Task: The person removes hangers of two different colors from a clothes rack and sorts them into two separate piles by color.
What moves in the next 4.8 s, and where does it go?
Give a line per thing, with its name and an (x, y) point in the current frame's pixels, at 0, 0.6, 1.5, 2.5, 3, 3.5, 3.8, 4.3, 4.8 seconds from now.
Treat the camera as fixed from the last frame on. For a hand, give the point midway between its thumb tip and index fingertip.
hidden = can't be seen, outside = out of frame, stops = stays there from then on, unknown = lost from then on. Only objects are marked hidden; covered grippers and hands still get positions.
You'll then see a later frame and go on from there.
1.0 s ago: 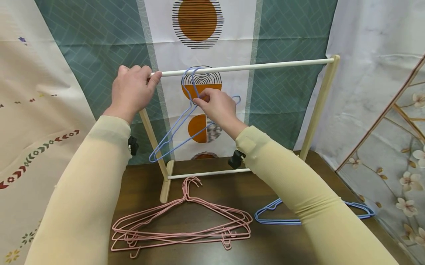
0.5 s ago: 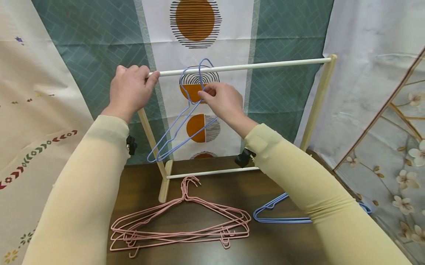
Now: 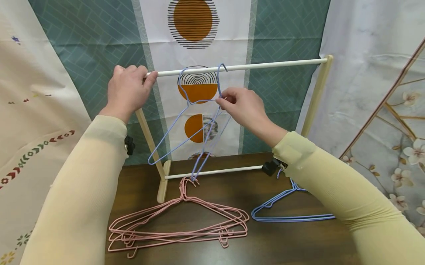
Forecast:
blue wire hanger: (214, 121) (254, 144) (289, 177) (303, 198) (302, 200) (299, 200) (299, 200) hidden hidden
right hand: (216, 101) (245, 129) (284, 158) (298, 181) (295, 184) (288, 171) (268, 148) (235, 124) (203, 112)

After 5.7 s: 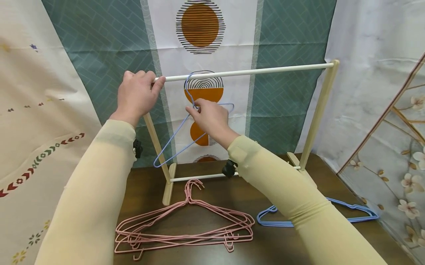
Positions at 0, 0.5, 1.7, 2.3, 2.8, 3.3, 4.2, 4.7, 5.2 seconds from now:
blue wire hanger: (194, 121) (192, 119) (245, 160) (260, 168) (287, 180) (304, 190) (307, 200) (307, 203) (307, 204)
right hand: (188, 106) (188, 105) (230, 143) (257, 158) (281, 163) (301, 171) (302, 183) (300, 186) (301, 188)

